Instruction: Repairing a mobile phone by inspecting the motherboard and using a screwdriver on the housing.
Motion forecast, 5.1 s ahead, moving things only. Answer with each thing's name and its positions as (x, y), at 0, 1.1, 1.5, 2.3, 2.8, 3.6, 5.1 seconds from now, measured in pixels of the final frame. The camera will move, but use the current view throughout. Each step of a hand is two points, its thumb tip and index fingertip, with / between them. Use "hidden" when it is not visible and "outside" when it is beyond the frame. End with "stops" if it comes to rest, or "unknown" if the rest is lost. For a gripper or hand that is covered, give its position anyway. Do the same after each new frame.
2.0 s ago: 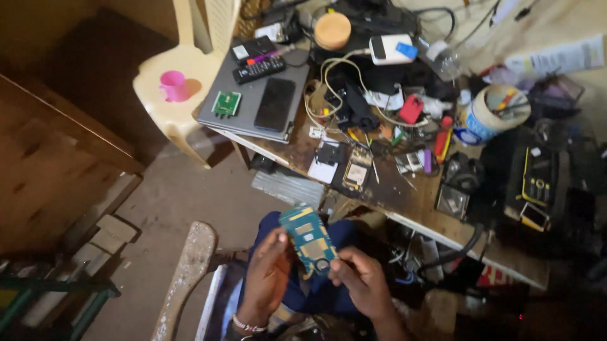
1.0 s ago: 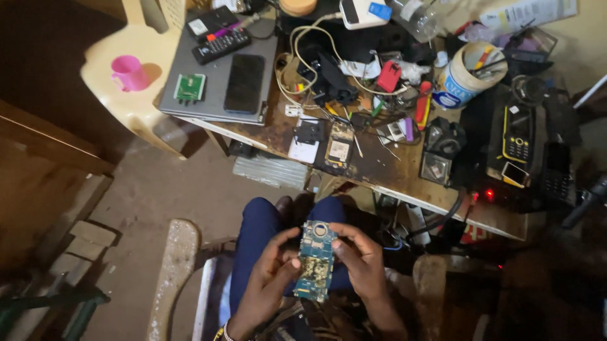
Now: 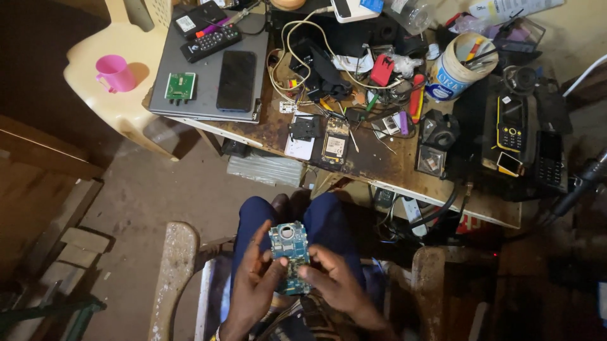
blue-green circuit board: (290, 258) (383, 158) stops
opened smartphone with white label: (336, 140) (336, 140) (336, 140) (336, 141) (331, 153) (237, 258) (274, 256)
large black phone cover plate: (303, 128) (303, 128) (303, 128) (303, 128) (303, 128) (303, 129) (293, 178)
left hand: (282, 256)/(269, 221) (266, 253)/(273, 244) (269, 259)/(276, 250) (248, 262)/(255, 251) (260, 258)/(265, 245) (236, 252)/(237, 232) (257, 239)/(261, 230)
right hand: (300, 269)/(295, 262) (396, 172)/(396, 166) (347, 159)/(351, 150) (326, 151)/(357, 133) (339, 159)/(346, 155) (294, 141)/(302, 137) (320, 174)/(317, 175)

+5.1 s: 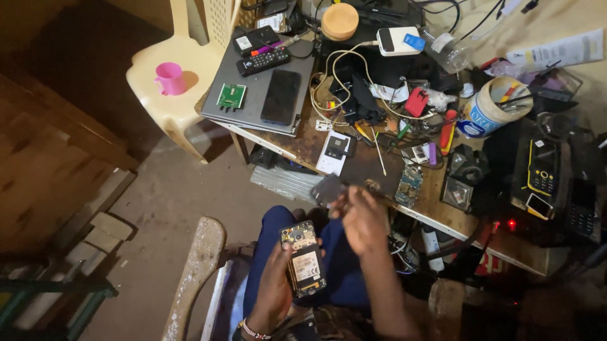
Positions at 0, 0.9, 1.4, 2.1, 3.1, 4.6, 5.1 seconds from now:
opened smartphone with white label: (303, 259) (295, 259) (289, 266) (284, 262) (290, 270) (285, 266) (281, 263)
large black phone cover plate: (328, 190) (289, 237) (282, 246) (276, 243) (284, 250) (276, 244) (269, 241)
left hand: (286, 243)/(287, 237) (288, 246)/(293, 230) (282, 249)/(288, 234) (277, 246)/(283, 229) (273, 257)/(284, 236) (263, 250)/(289, 234) (252, 252)/(277, 230)
right hand: (352, 190)/(349, 191) (313, 239)/(312, 226) (303, 248)/(284, 228) (295, 250)/(287, 226) (298, 262)/(296, 239) (318, 248)/(315, 242) (319, 287)/(313, 280)

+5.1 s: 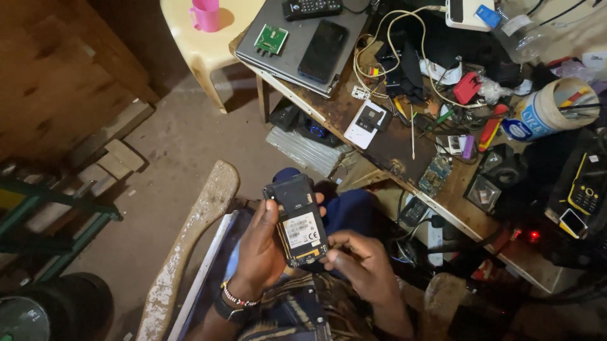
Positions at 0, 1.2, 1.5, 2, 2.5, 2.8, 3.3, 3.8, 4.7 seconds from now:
opened smartphone with white label: (297, 222) (298, 227) (297, 227) (296, 227) (296, 226) (297, 229) (298, 231) (295, 232) (289, 233)
large black phone cover plate: (290, 196) (290, 201) (290, 201) (289, 202) (289, 200) (289, 203) (290, 206) (285, 206) (276, 210)
left hand: (272, 203)/(299, 187) (269, 210)/(301, 200) (272, 213)/(301, 197) (268, 213)/(297, 197) (266, 211)/(295, 198) (270, 215)/(296, 195) (271, 219)/(295, 193) (266, 223)/(289, 190) (258, 231)/(279, 192)
right hand: (330, 253)/(324, 246) (334, 256)/(327, 250) (334, 252)/(330, 246) (331, 254)/(329, 249) (334, 258)/(328, 255) (333, 257)/(333, 250) (332, 258)/(332, 254) (339, 267)/(340, 259) (332, 262)/(334, 247)

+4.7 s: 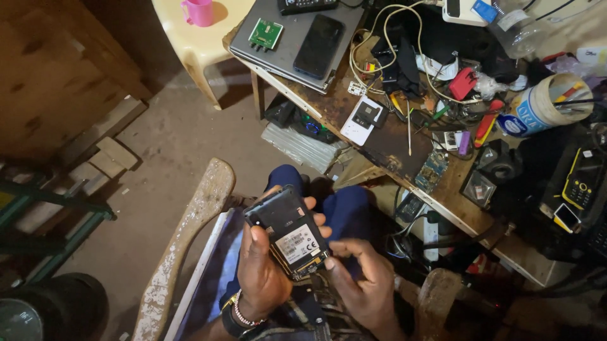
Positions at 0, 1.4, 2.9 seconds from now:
opened smartphone with white label: (288, 233) (321, 256) (324, 260)
large black phone cover plate: (275, 209) (322, 236) (324, 259)
left hand: (257, 232)/(278, 192) (310, 239)/(327, 230) (326, 264)/(329, 241)
right hand: (332, 262)/(334, 246) (353, 233)/(336, 218) (333, 270)/(325, 250)

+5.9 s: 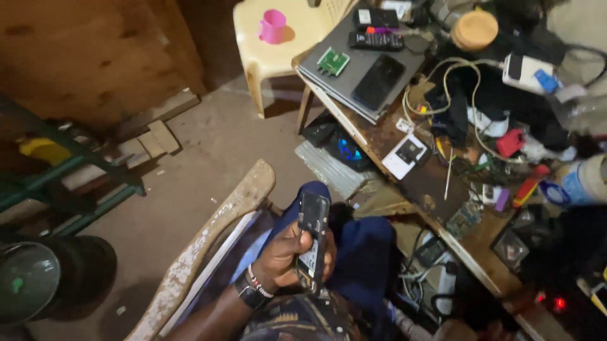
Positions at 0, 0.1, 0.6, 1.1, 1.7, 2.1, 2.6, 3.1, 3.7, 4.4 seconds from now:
opened smartphone with white label: (312, 239) (313, 241) (312, 241) (311, 213) (301, 203) (319, 196) (322, 197) (322, 202) (319, 204) (316, 206)
large black phone cover plate: (314, 211) (314, 215) (317, 221) (313, 193) (301, 182) (312, 176) (308, 183) (306, 189) (302, 190) (298, 193)
narrow black phone cover strip: (424, 156) (424, 156) (424, 156) (424, 156) (423, 159) (380, 181) (351, 211) (356, 219) (352, 222) (340, 224)
left hand: (308, 241)/(324, 242) (310, 241)/(325, 244) (317, 238)/(324, 230) (314, 208)/(320, 203) (300, 192)/(307, 187) (294, 184)/(332, 182) (304, 199)/(333, 177) (301, 209)/(327, 180) (304, 213)/(325, 186) (320, 208)/(319, 181)

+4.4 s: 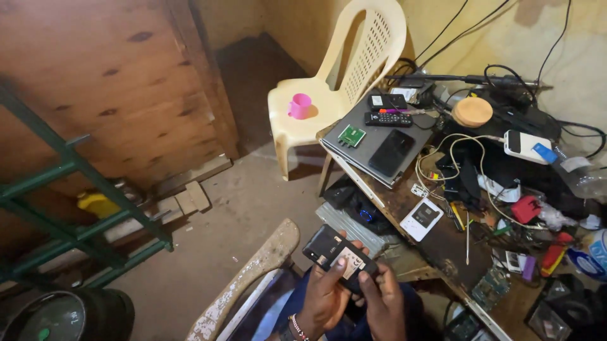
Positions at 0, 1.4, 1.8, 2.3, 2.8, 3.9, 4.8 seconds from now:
opened smartphone with white label: (340, 259) (359, 294) (366, 299) (366, 314) (365, 314) (347, 289) (348, 291)
large black phone cover plate: (323, 245) (351, 314) hidden hidden hidden hidden hidden
narrow black phone cover strip: (363, 276) (369, 273) (373, 285) (371, 310) (369, 309) (349, 268) (350, 269)
left hand: (344, 259)/(343, 235) (349, 275)/(349, 294) (356, 292)/(359, 298) (345, 305)/(363, 301) (339, 300)/(360, 302) (337, 275)/(347, 281) (339, 273)/(352, 277)
right hand: (365, 273)/(364, 270) (388, 279)/(380, 283) (375, 292)/(371, 283) (357, 315)/(358, 301) (365, 320)/(365, 302) (362, 308)/(366, 305) (354, 307)/(364, 307)

